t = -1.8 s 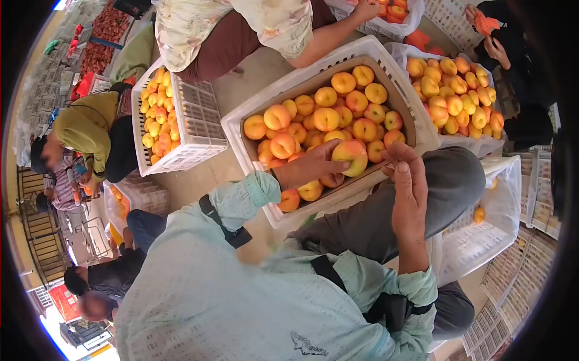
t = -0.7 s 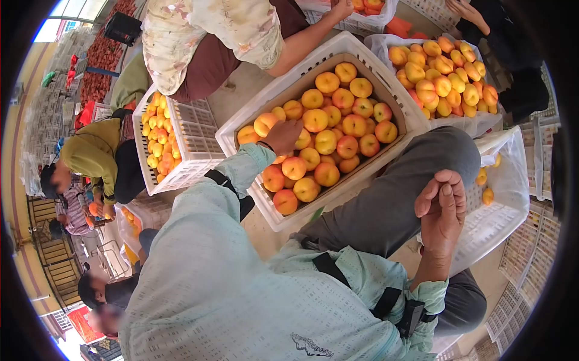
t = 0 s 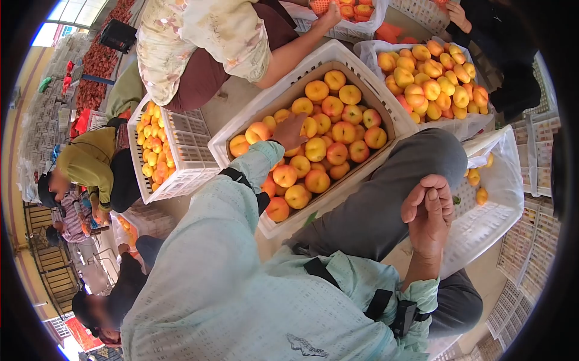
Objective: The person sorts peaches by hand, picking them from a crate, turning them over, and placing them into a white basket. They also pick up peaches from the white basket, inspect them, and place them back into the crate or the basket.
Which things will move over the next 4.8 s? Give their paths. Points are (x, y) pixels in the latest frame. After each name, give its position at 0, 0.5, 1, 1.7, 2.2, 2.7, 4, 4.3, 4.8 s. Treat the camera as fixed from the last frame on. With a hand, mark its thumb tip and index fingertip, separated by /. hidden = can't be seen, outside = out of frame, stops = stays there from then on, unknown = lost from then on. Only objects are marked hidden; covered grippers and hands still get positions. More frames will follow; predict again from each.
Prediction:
yellow-orange peach: hidden (465, 170) (465, 170) (468, 170) (515, 175) (514, 186) (308, 116) (284, 116) (286, 116)
yellow peach: hidden (475, 177) (475, 177) (475, 177) hidden hidden (462, 248) (455, 251) (450, 255)
left hand: (307, 140)/(304, 117) (385, 100)/(388, 80) (535, 172)/(536, 173) (525, 167)/(525, 170) (521, 158)/(520, 170) (521, 171)/(518, 183) (318, 123)/(311, 105) (285, 126)/(286, 106) (281, 114)/(279, 105)
right hand: (436, 189)/(426, 180) (440, 197)/(433, 186) (478, 186)/(474, 182) (471, 172)/(469, 167) (517, 181)/(510, 167) (482, 165)/(488, 167) (469, 246)/(466, 229) (463, 249)/(459, 232) (458, 253)/(453, 236)

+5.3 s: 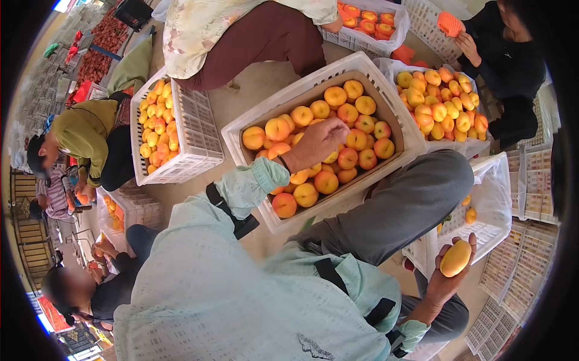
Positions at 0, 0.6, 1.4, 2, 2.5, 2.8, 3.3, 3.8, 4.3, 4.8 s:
yellow peach: (455, 258) (333, 147) (298, 119) (301, 122) (297, 123) (297, 123) (297, 123) (301, 122) (294, 111) (311, 116)
left hand: (342, 132)/(344, 134) (328, 148)/(333, 131) (294, 120)/(296, 106) (302, 135)/(300, 104) (274, 120)/(275, 111) (271, 135)/(272, 126) (277, 137)/(278, 122) (304, 135)/(301, 109) (304, 119)/(292, 97) (314, 127)/(310, 100)
right hand: (470, 256)/(468, 234) (428, 228)/(436, 205) (456, 232)/(454, 222) (446, 226)/(444, 216) (447, 226)/(445, 217) (448, 226)/(447, 217) (448, 231)/(446, 223) (443, 228)/(441, 220) (443, 225)/(441, 219) (445, 223)/(443, 216)

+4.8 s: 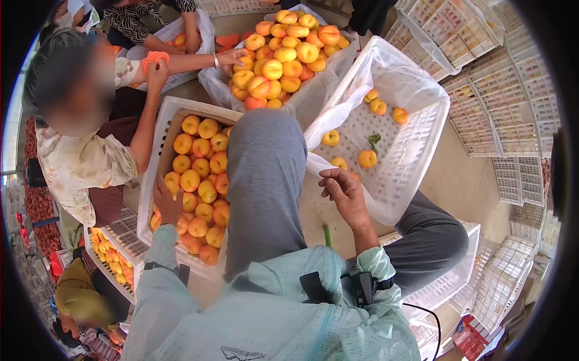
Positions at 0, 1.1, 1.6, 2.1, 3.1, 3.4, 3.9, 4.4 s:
large yellow peach: (371, 95) (379, 90) (381, 102) (401, 77) (398, 57) (396, 58) (298, 132) (167, 203)
orange-red peach: hidden hidden (388, 77) (388, 77) (379, 98) (395, 115) (373, 172) (372, 194)
left hand: (180, 189)/(160, 174) (403, 85)/(400, 88) (404, 94)/(402, 94) (390, 73)/(379, 69) (394, 59)/(387, 56) (380, 46)/(390, 46) (294, 149)/(295, 96) (171, 207)/(163, 192)
right hand: (329, 181)/(322, 175) (357, 87)/(361, 78) (385, 105)/(371, 101) (392, 90)/(394, 73) (391, 98)/(376, 91) (412, 118)/(392, 102) (395, 177)/(370, 157) (385, 198)/(367, 180)

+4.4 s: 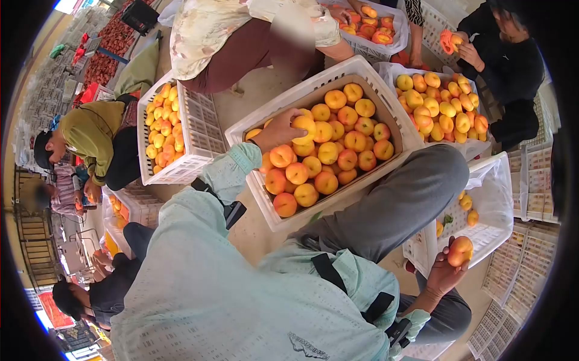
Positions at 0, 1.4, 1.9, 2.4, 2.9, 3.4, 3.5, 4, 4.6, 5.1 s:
orange-red peach: (460, 251) (416, 221) (384, 179) (363, 162) (362, 162) (375, 155) (376, 154) (374, 156) (376, 122) (377, 133)
left hand: (307, 135)/(305, 117) (401, 234)/(413, 198) (378, 178)/(382, 161) (364, 165)/(370, 154) (363, 164)/(368, 151) (377, 155)/(377, 143) (377, 156)/(378, 145) (377, 154)/(376, 144) (376, 116)/(368, 119) (368, 127)/(364, 126)
right hand: (468, 258)/(462, 240) (404, 241)/(427, 206) (434, 232)/(439, 205) (427, 249)/(432, 240) (411, 243)/(415, 234) (407, 243)/(410, 237) (406, 243)/(408, 238) (406, 242)/(409, 236) (407, 240)/(409, 234) (408, 237)/(409, 231)

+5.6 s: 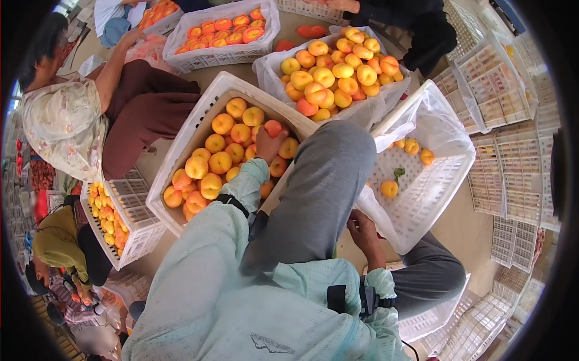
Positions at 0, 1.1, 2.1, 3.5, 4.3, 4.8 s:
red-blushed peach: hidden (409, 165) (445, 122) (446, 125) (436, 101) (397, 71)
lobed yellow peach: hidden (448, 136) (399, 136) (447, 105) (430, 72) (388, 48)
yellow-orange peach: hidden (393, 141) (393, 141) (401, 141) (447, 90) (406, 56)
left hand: (283, 130)/(271, 126) (455, 127)/(449, 124) (443, 102)/(447, 111) (442, 86)/(452, 107) (436, 71)/(424, 73) (453, 79)/(439, 40)
right hand: (348, 222)/(348, 214) (416, 161)/(410, 162) (396, 142)/(402, 135) (406, 139)/(397, 137) (462, 106)/(443, 82) (422, 72)/(408, 57)

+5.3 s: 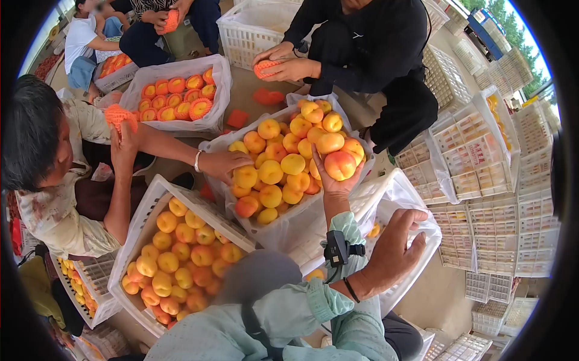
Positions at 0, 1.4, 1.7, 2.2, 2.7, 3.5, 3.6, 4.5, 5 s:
red-blushed peach: (340, 165) (350, 171) (345, 166) (352, 166) hidden hidden hidden hidden hidden
lobed yellow peach: (329, 143) (345, 147) (342, 143) (350, 146) hidden hidden hidden hidden hidden
speckled yellow peach: hidden hidden hidden (407, 278) (407, 278) (345, 267) (343, 266) (423, 255) (404, 242)
left hand: (422, 237)/(424, 216) (423, 245)/(426, 239) (424, 237)/(428, 234) (422, 235)/(425, 233) (417, 236)/(421, 234) unknown
right hand: (375, 169)/(362, 149) (370, 165)/(358, 147) (369, 163)/(359, 140) (380, 159)/(370, 134) (398, 154)/(384, 130) (335, 270)/(350, 263) (335, 269)/(349, 262) (402, 235)/(396, 226) (363, 230)/(371, 228)

